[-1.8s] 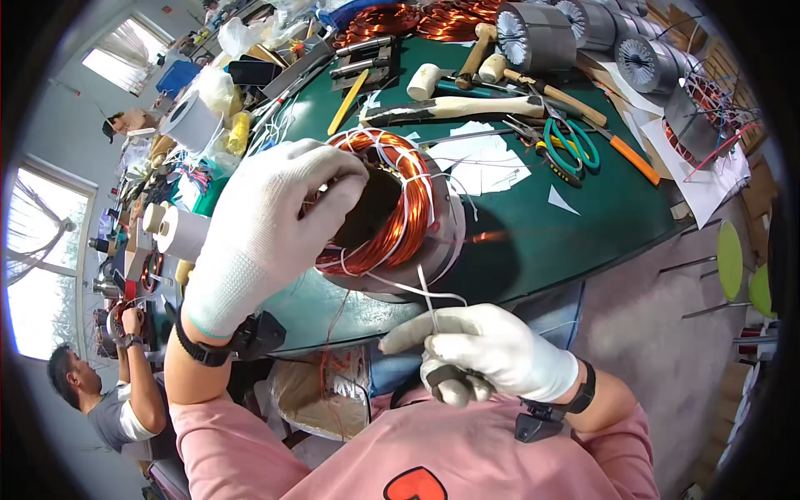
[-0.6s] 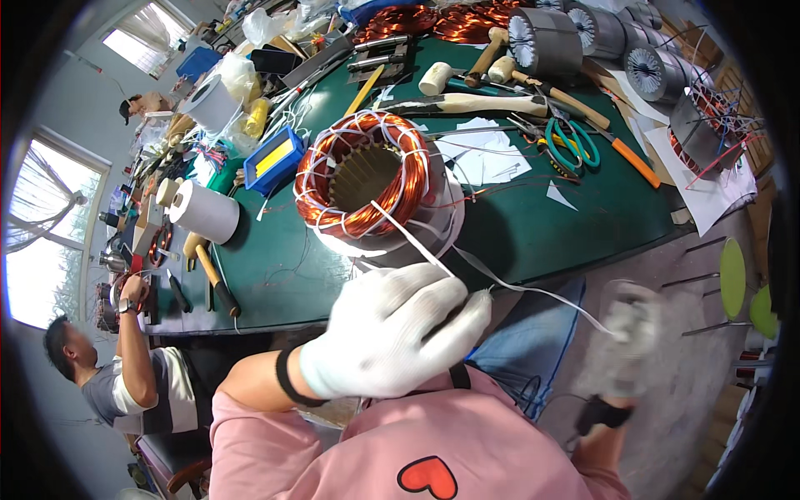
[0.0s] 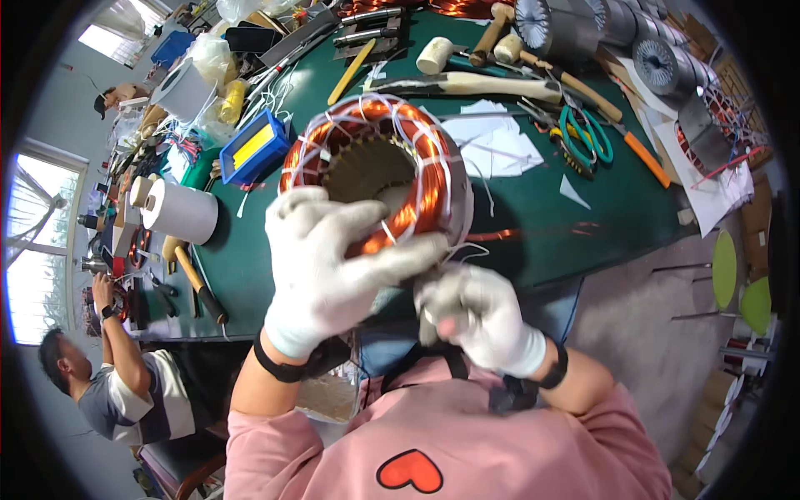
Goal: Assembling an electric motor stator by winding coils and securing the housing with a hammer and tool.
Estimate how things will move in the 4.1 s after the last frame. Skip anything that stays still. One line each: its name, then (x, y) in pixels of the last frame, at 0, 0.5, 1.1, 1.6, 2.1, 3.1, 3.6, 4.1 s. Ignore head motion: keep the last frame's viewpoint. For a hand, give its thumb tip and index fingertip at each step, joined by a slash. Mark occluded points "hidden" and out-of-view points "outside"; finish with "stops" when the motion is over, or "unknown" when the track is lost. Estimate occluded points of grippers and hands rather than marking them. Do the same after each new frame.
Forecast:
white lacing cord: (469, 250) (504, 293) (510, 255) (502, 250) (537, 282) (404, 268) (409, 260) (543, 288)
left hand: (387, 259)/(433, 244) (386, 256)/(345, 201) (384, 246)/(380, 199) (389, 226)/(380, 188) (374, 254)/(380, 177) (328, 151)/(337, 138) (271, 115)/(304, 89) (385, 245)/(415, 229)
right hand: (435, 331)/(429, 323) (703, 390)/(716, 375) (441, 310)/(416, 294) (473, 277)/(461, 292) (601, 333)/(574, 332) (421, 313)/(384, 314) (440, 282)/(424, 274) (710, 373)/(711, 364)

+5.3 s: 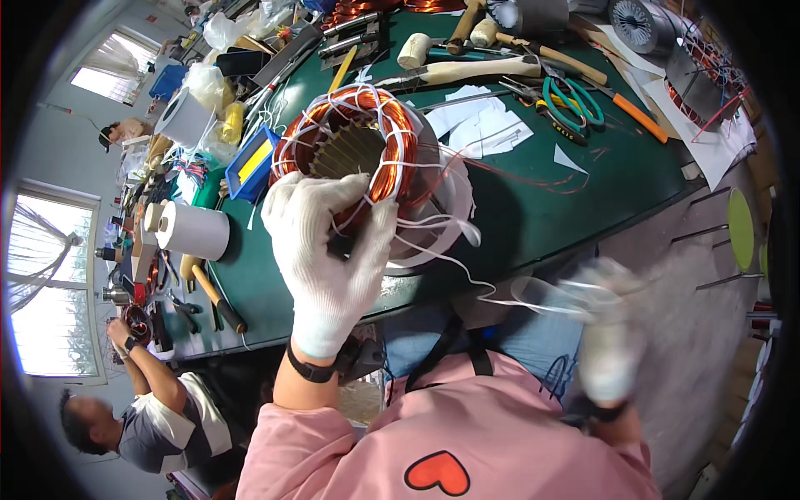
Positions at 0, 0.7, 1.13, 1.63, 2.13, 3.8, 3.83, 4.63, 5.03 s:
stator with copper windings: (356, 162) (352, 162) (367, 157) (372, 158) (370, 153) (370, 167) stops
white lacing cord: (481, 285) (431, 246) (466, 258) (497, 262) (497, 260) (458, 265) (484, 264) (541, 288) (472, 233)
left hand: (381, 207)/(360, 188) (400, 210)/(383, 177) (387, 219)/(378, 190) (387, 217)/(370, 188) (393, 218)/(378, 181) (417, 241)/(418, 221) (417, 248)/(417, 230) (352, 216)/(307, 198) (385, 216)/(361, 176)
right hand: (617, 322)/(614, 290) (479, 246)/(466, 225) (549, 241)/(537, 218) (481, 125)/(460, 107) (468, 118)/(435, 100) (538, 220)/(511, 203) (547, 238)/(519, 233) (741, 380)/(748, 362) (549, 287)/(549, 270)

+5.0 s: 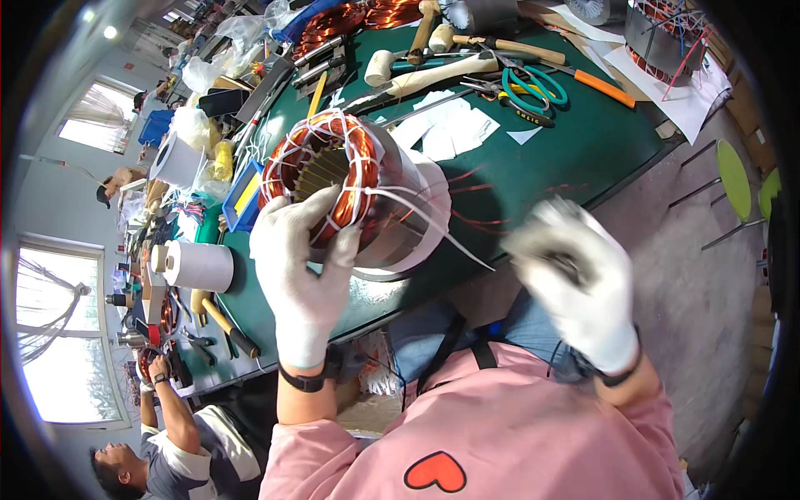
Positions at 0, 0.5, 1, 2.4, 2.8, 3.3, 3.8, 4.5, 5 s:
white lacing cord: (438, 227) (435, 282) (469, 235) (476, 290) (451, 325) (467, 320) (484, 289) (502, 254) (472, 275)
green-handled scissors: (529, 85) (529, 85) (529, 85) (529, 85) (529, 85) (529, 85) (529, 85) (529, 85) (546, 71)
left hand: (358, 227)/(330, 196) (363, 209)/(339, 180) (348, 237)/(326, 211) (312, 251)/(320, 203) (316, 249)/(313, 204) (314, 256)/(312, 214) (370, 287)/(315, 271) (354, 277)/(341, 279) (359, 294)/(366, 289)
right hand: (520, 265)/(518, 248) (485, 109)/(415, 174) (570, 268)/(536, 273) (564, 445)/(520, 450) outside (665, 482)/outside unknown

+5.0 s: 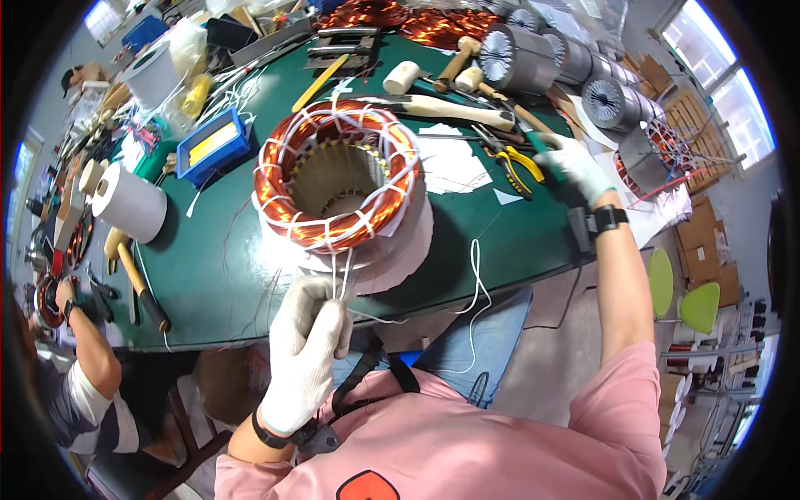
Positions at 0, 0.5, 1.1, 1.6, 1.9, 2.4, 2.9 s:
white lacing cord: (456, 310) (441, 307) (384, 313) (434, 312) (335, 330) (362, 330) (404, 319)
green-handled scissors: (544, 150) (486, 287) (442, 281) (545, 193) (523, 171) (530, 164) (530, 164)
left hand: (338, 301)/(341, 297) (336, 312)/(356, 292) (341, 318)/(353, 288) (347, 379)/(365, 370) (128, 392)/(139, 408) (132, 419)/(137, 417) (227, 391)/(269, 407)
right hand: (534, 153)/(532, 134) (497, 310)/(460, 275) (453, 331)/(417, 278) (541, 220)/(502, 196) (534, 176)/(538, 142) (492, 235)/(494, 224) (504, 246)/(512, 243)

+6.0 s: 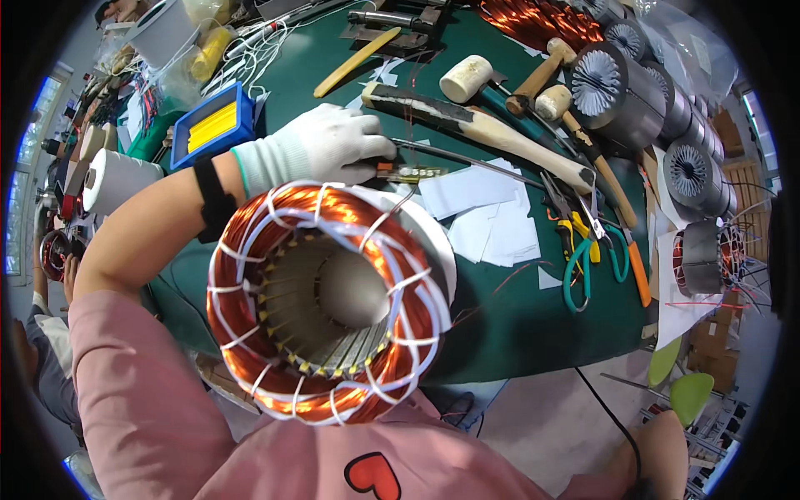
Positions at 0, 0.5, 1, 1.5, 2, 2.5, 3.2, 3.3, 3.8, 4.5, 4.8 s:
stator with copper windings: (328, 300) (328, 300) (328, 300) (353, 224) (345, 230) (341, 225) (337, 224) (336, 224) (329, 217) (325, 210) (328, 208)
yellow lighter with orange button: (382, 167) (371, 289) (360, 473) (362, 427) (381, 419) (365, 438) (362, 430) (361, 429) (409, 437) (397, 435) (398, 440)
left hand: (364, 168)/(386, 154) (364, 134)/(362, 112) (318, 478)/(324, 490) (322, 407)/(309, 349) (271, 432)/(299, 351) (284, 420)/(313, 369) (283, 441)/(300, 352) (284, 444)/(301, 350) (331, 401)/(331, 380) (338, 376)/(372, 373) (353, 385)/(354, 371)

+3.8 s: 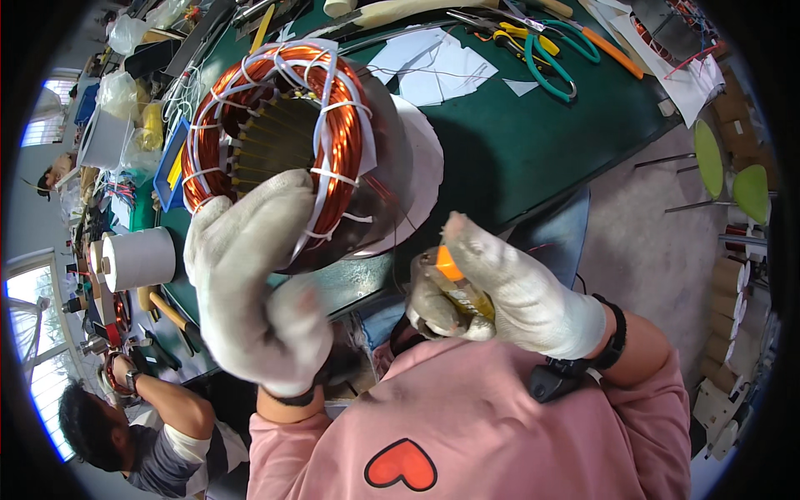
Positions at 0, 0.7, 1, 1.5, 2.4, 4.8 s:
yellow lighter with orange button: (460, 285) (435, 279) (436, 280) (423, 282) (405, 285) (397, 280)
left hand: (319, 248)/(291, 203) (329, 233)/(350, 198) (345, 231)/(332, 208) (264, 267)/(248, 210) (261, 266)/(243, 209) (265, 248)/(246, 207)
right hand: (454, 230)/(416, 296) (408, 205)/(405, 288) (404, 203)/(396, 294) (400, 227)/(389, 283) (387, 218)/(365, 268) (372, 211)/(377, 284)

